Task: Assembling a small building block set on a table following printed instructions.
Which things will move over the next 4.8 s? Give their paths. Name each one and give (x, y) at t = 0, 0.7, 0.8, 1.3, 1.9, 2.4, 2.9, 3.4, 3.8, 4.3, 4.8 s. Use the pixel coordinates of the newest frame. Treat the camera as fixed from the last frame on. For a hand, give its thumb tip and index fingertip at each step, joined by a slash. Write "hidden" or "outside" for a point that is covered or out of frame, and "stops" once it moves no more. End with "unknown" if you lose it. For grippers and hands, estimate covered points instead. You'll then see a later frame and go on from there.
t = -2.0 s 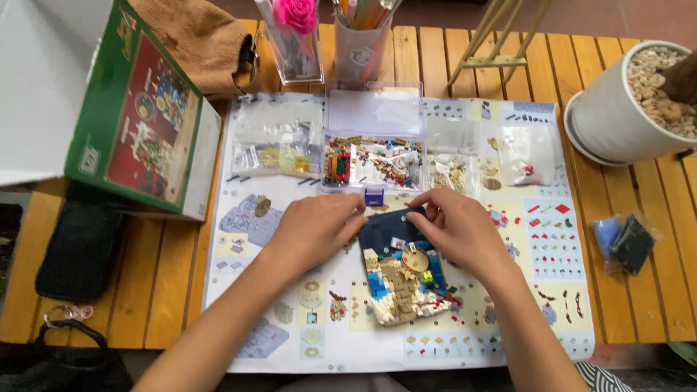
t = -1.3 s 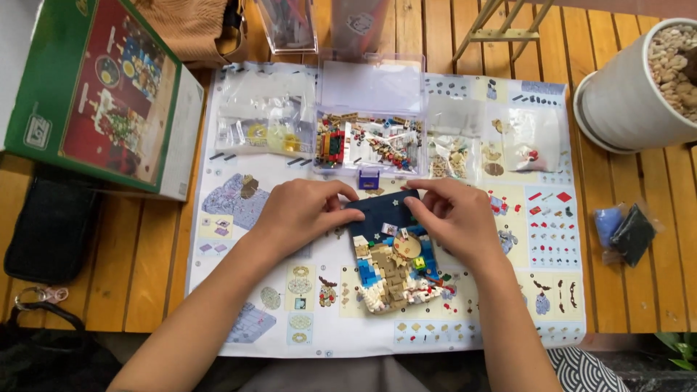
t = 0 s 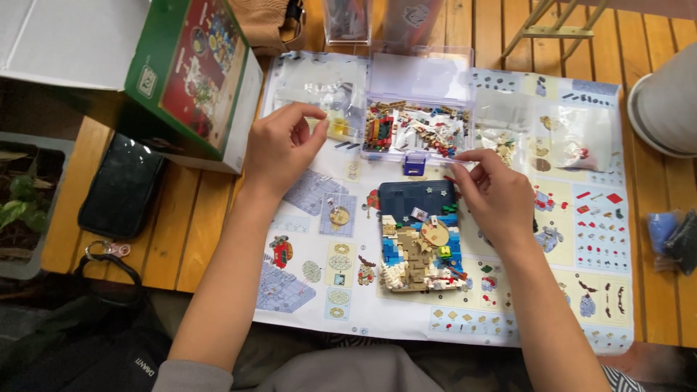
small red and gold block sleigh: (379, 131) (379, 131) (379, 131) (379, 131) (379, 131) (379, 131) (379, 131) (384, 132) (399, 125) (376, 185) (370, 193)
black ridged brick separator tool: hidden hidden hidden (517, 194) (491, 129) (490, 133) (488, 137) stops
left hand: (323, 121)/(324, 117) (345, 138)/(342, 108) (342, 139)/(339, 109) (388, 159)/(400, 148) (350, 106)/(355, 116) (308, 137)/(272, 178) (294, 135)/(282, 177) (302, 142)/(280, 178) (297, 147)/(276, 175) (301, 150)/(280, 177) (322, 170)/(321, 180)
right hand: (457, 168)/(461, 161) (481, 164)/(484, 151) (515, 166)/(515, 156) (523, 211)/(526, 185) (490, 141)/(499, 121) (491, 132)/(488, 133) (411, 160)/(418, 135) (379, 144)/(391, 124) (399, 127)/(394, 110) (372, 182)/(363, 164) (363, 190)/(357, 171)

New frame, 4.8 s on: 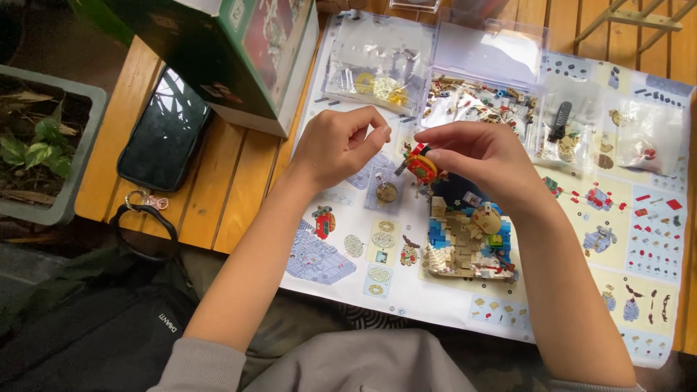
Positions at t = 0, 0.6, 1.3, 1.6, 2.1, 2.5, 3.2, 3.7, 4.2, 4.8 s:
small red and gold block sleigh: (420, 164) (426, 152) (436, 152) (444, 166) (451, 169) (457, 158) (465, 155) (461, 164) (457, 185) (459, 213)
left hand: (386, 130)/(380, 143) (396, 167)/(419, 159) (419, 168)/(426, 178) (406, 172)/(407, 186) (390, 149)/(396, 163) (309, 169)/(320, 168) (284, 176)/(299, 170) (285, 175)/(299, 173) (443, 217)/(448, 170) (461, 250)/(456, 194)
right hand: (426, 156)/(420, 136) (436, 143)/(431, 121) (439, 163)/(444, 131) (456, 158)/(455, 133) (461, 160)/(466, 132) (466, 145)/(473, 129) (476, 140)/(481, 131) (467, 149)/(475, 135) (475, 168)/(479, 151) (486, 229)/(483, 196)

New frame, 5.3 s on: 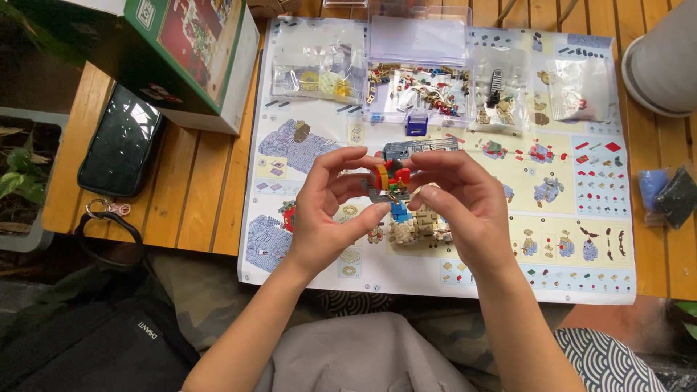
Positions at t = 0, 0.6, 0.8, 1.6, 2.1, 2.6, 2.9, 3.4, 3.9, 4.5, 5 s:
small red and gold block sleigh: (390, 180) (389, 191) (391, 200) (403, 182) (409, 181) (410, 183) (405, 187) (387, 180) stops
left hand: (390, 208)/(364, 151) (389, 215)/(354, 198) (391, 223)/(358, 229) (395, 221)/(374, 180) (382, 201)/(381, 186) (385, 206)/(377, 184) (386, 213)/(376, 169) (378, 212)/(359, 169) (379, 212)/(360, 171) (377, 204)/(366, 167) (375, 204)/(368, 169)
right hand: (424, 189)/(416, 158) (401, 212)/(403, 174) (406, 215)/(405, 180) (408, 203)/(418, 164) (419, 204)/(417, 166) (423, 201)/(420, 166) (421, 204)/(418, 155) (416, 198)/(433, 151) (411, 194)/(438, 159) (400, 201)/(412, 174) (421, 195)/(440, 174)

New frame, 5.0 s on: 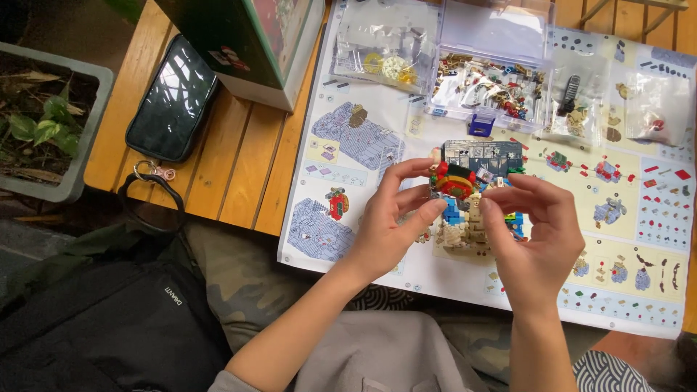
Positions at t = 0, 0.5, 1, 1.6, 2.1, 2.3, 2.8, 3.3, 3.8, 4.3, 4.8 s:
building block scene with dark blue backplate: (481, 193) (481, 193) (481, 193) (481, 193) (481, 193) (481, 193) (503, 199) (504, 205) (531, 205) (500, 203) (490, 201)
small red and gold block sleigh: (454, 183) (462, 192) (477, 207) (464, 201) (448, 216) (444, 214) (421, 182) (417, 184) (487, 230) (521, 227) (541, 223)
left hand: (440, 204)/(434, 165) (450, 211)/(444, 170) (462, 224)/(460, 182) (456, 220)/(456, 167) (435, 213)/(462, 180) (430, 212)/(455, 180) (418, 190)/(422, 154) (412, 190)/(415, 154) (504, 255)/(489, 200) (509, 249)/(510, 195) (486, 215)/(475, 166)
right hand: (488, 200)/(515, 181) (498, 206)/(503, 181) (498, 212)/(494, 190) (466, 218)/(500, 191) (495, 245)/(511, 251) (522, 234)/(538, 239) (447, 249)/(543, 211) (543, 258)/(570, 190) (475, 256)/(511, 228) (506, 240)/(541, 208) (517, 233)/(555, 206)

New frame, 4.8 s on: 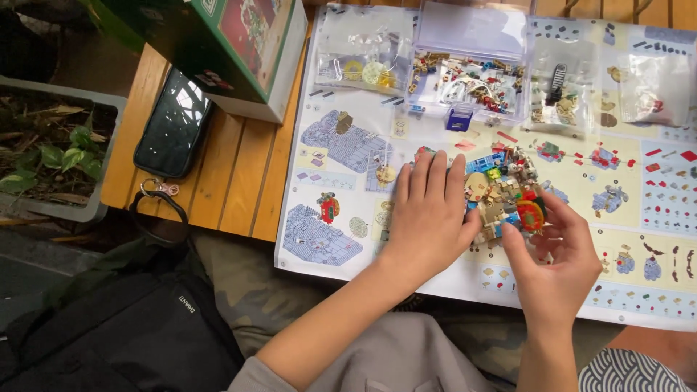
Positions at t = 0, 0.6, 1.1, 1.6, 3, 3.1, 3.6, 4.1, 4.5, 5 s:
building block scene with dark blue backplate: (479, 194) (490, 199) (473, 200) (460, 191) (464, 157) (460, 160) (459, 162) (467, 170) (472, 171) (466, 162)
small red and gold block sleigh: (530, 212) (548, 218) (533, 196) (525, 194) (571, 186) (557, 188) (505, 190) (490, 195) (489, 197) (506, 167)
left hand: (475, 207)/(459, 159) (480, 212)/(468, 164) (449, 231)/(447, 174) (432, 226)/(437, 166) (421, 200)/(437, 130) (421, 201)/(435, 131) (423, 204)/(433, 140) (428, 204)/(454, 147) (432, 208)/(459, 154) (435, 204)/(455, 145)
right hand: (507, 223)/(543, 193) (526, 228)/(558, 202) (518, 213)/(546, 184) (512, 215)/(539, 180) (575, 203)/(550, 176) (562, 204)/(542, 180) (501, 194)/(527, 172) (497, 193)/(496, 192) (502, 196)/(502, 192) (496, 180)/(521, 158)

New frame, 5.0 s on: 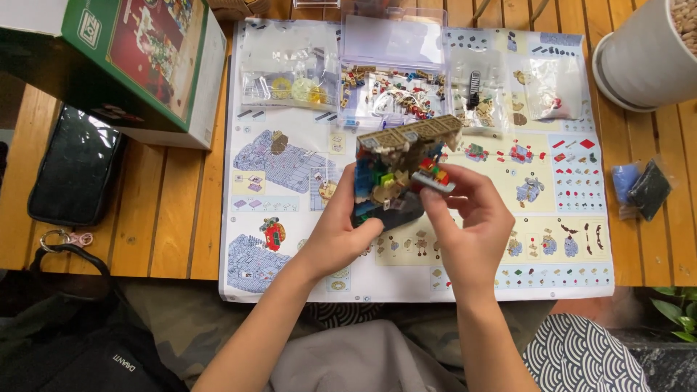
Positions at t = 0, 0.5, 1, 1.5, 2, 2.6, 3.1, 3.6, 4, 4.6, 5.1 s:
building block scene with dark blue backplate: (397, 174) (391, 180) (390, 180) (389, 180) (389, 180) (382, 155) (391, 153) (381, 159) (384, 157) (403, 171) (401, 170)
small red and gold block sleigh: (432, 176) (423, 172) (420, 169) (418, 169) (421, 168) (478, 185) (496, 149) (456, 153) (403, 209) (422, 205) (414, 202)
left hand: (373, 218)/(384, 160) (379, 219)/(380, 155) (374, 217)/(373, 150) (369, 218)/(370, 149) (373, 218)/(371, 153) (270, 162)/(351, 133) (321, 177)/(354, 162) (335, 170)/(375, 164) (342, 175)/(379, 157) (372, 193)/(377, 159) (367, 191)/(368, 159)
right hand: (425, 190)/(444, 167) (421, 175)/(433, 156) (419, 173)/(430, 154) (418, 169)/(427, 152) (422, 171)/(433, 155) (484, 185)/(482, 171) (508, 154)/(499, 134) (455, 161)/(461, 132) (406, 218)/(415, 207) (424, 213)/(441, 191) (415, 213)/(432, 191)

